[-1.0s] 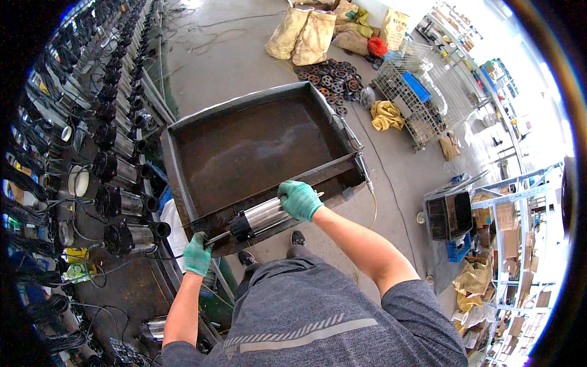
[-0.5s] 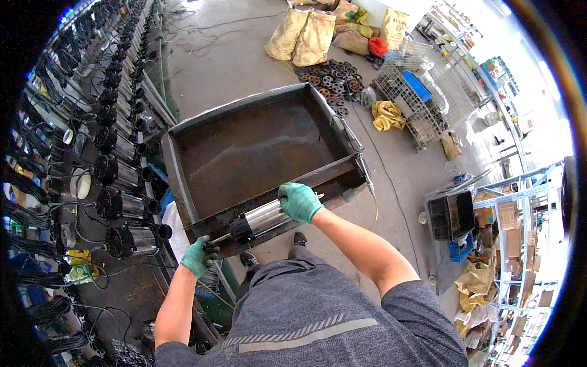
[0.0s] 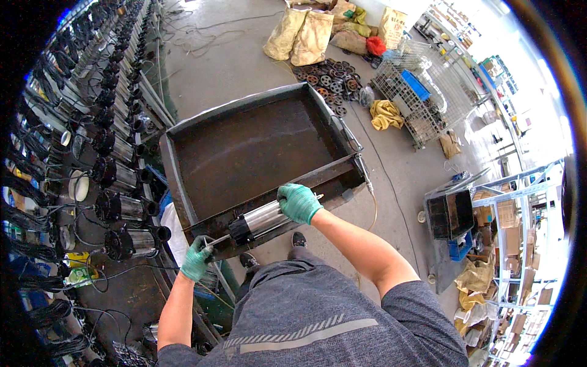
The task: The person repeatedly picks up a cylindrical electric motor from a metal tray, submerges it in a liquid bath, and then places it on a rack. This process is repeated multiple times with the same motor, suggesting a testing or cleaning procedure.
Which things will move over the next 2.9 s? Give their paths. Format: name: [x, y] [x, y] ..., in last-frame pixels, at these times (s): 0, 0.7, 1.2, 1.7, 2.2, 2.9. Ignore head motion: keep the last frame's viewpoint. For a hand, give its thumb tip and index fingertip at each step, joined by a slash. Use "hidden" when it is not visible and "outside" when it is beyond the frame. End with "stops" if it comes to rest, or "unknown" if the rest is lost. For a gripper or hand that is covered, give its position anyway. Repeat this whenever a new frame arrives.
metal air nozzle on yellow hose: [364, 172] [364, 172] [364, 172] [364, 172] [364, 172] [329, 179]
left hand: [211, 247]/[210, 240] [213, 250]/[211, 240] [211, 246]/[209, 244] [211, 245]/[211, 240] [208, 248]/[197, 234] [245, 236]/[235, 222]
right hand: [282, 198]/[281, 197] [281, 198]/[280, 198] [280, 198]/[279, 198] [281, 198]/[280, 198] [281, 195]/[281, 188] [320, 202]/[320, 200]

